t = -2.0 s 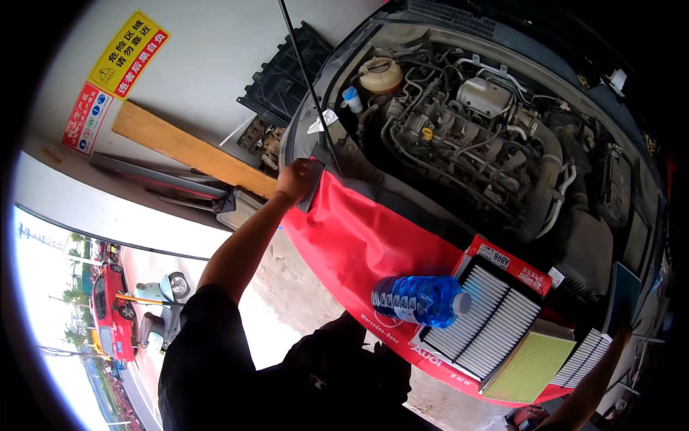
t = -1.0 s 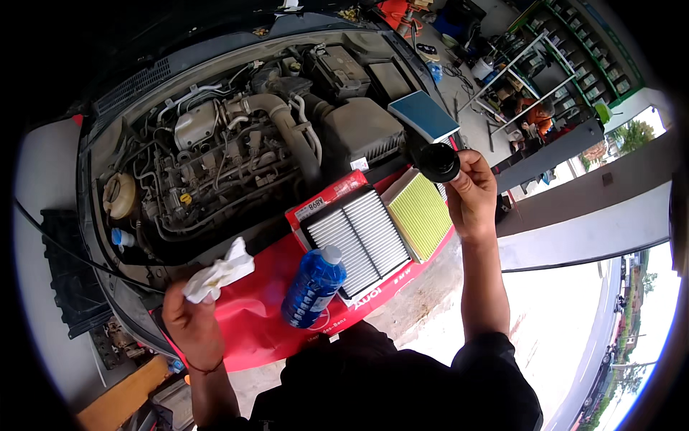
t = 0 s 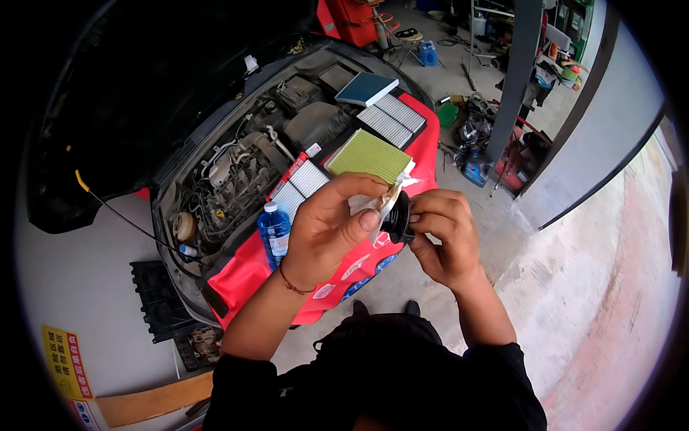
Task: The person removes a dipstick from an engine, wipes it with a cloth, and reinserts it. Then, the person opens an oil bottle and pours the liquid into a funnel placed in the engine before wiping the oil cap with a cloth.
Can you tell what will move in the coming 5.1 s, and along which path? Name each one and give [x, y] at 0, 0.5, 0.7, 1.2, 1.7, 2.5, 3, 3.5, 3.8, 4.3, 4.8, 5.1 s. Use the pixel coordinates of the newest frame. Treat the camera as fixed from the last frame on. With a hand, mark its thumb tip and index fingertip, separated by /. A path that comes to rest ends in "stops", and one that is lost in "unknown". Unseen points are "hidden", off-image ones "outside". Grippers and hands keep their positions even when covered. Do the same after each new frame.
black oil filler cap: [399, 218] [388, 234] [384, 241] [374, 256] [376, 244] [378, 227] [388, 237] [381, 227] [373, 225] [366, 219] [295, 246] [267, 209]
white paper tissue: [382, 201] [411, 222] [406, 230] [372, 231] [367, 244] [357, 245] [361, 243] [367, 246] [366, 255] [349, 233] [273, 241] [252, 243]
left hand: [373, 213]/[385, 191] [397, 244]/[408, 215] [385, 251]/[399, 218] [364, 246]/[363, 234] [359, 268]/[354, 241] [355, 258]/[361, 240] [355, 241]/[355, 236] [365, 257]/[358, 246] [359, 258]/[364, 254] [351, 244]/[346, 234] [277, 262]/[281, 237] [251, 254]/[243, 239]
right hand: [408, 232]/[414, 221] [407, 236]/[415, 214] [402, 244]/[408, 218] [379, 261]/[379, 248] [370, 255]/[368, 238] [390, 233]/[387, 217] [402, 236]/[386, 229] [390, 235]/[387, 221] [384, 234]/[393, 220] [374, 226]/[369, 216] [304, 249]/[300, 235] [270, 246]/[269, 235]

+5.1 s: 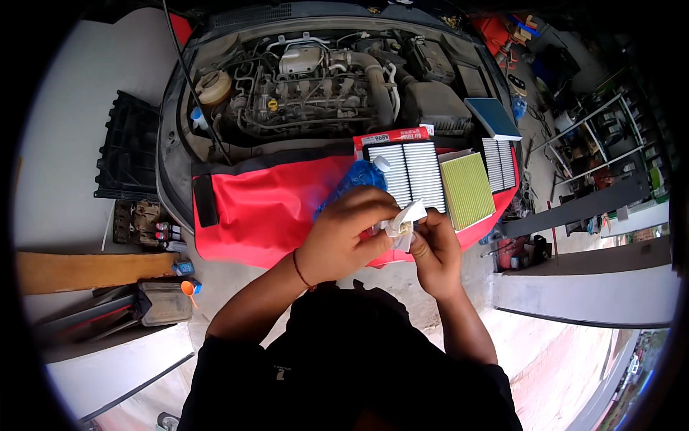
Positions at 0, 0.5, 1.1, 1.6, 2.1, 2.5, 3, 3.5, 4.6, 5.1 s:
black oil filler cap: [426, 190] [377, 96] hidden hidden hidden hidden hidden hidden hidden hidden
white paper tissue: [403, 225] [263, 213] [287, 183] [283, 183] [282, 182] [281, 183] [281, 181] [280, 184] [439, 171] [422, 248]
left hand: [389, 235]/[396, 211] [260, 210]/[262, 202] [282, 186]/[284, 176] [278, 186]/[281, 176] [278, 184]/[279, 174] [277, 186]/[279, 176] [276, 183]/[279, 175] [276, 185]/[277, 177] [346, 216]/[334, 177] [358, 210]/[338, 174]
right hand: [408, 236]/[412, 220] [390, 91]/[385, 91] [308, 75]/[305, 73] [309, 77]/[314, 78] [308, 78]/[309, 75] [308, 80]/[315, 80] [312, 82]/[303, 77] [306, 60]/[306, 53] [453, 171]/[451, 165] [430, 240]/[431, 234]

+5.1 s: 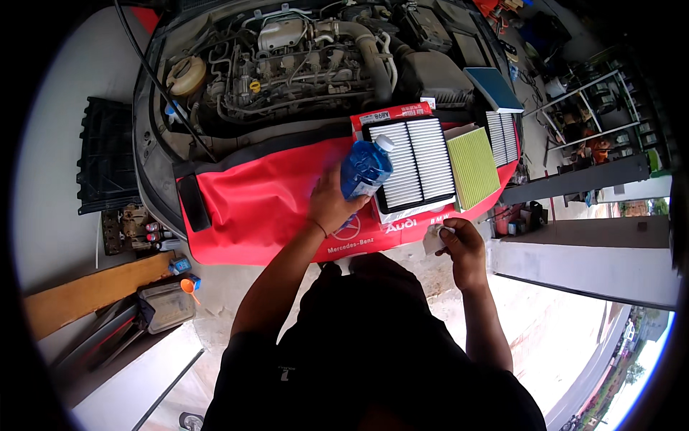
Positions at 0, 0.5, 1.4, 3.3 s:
white paper tissue: [435, 238] [363, 259] hidden hidden
blue washer fluid bottle: [364, 172] [352, 187] stops
left hand: [362, 198]/[337, 160] [357, 261]/[358, 248] [208, 299]/[211, 296] [177, 117]/[175, 104]
right hand: [444, 231]/[444, 222] [366, 255]/[363, 245] [257, 274]/[259, 272] [322, 307]/[325, 304]

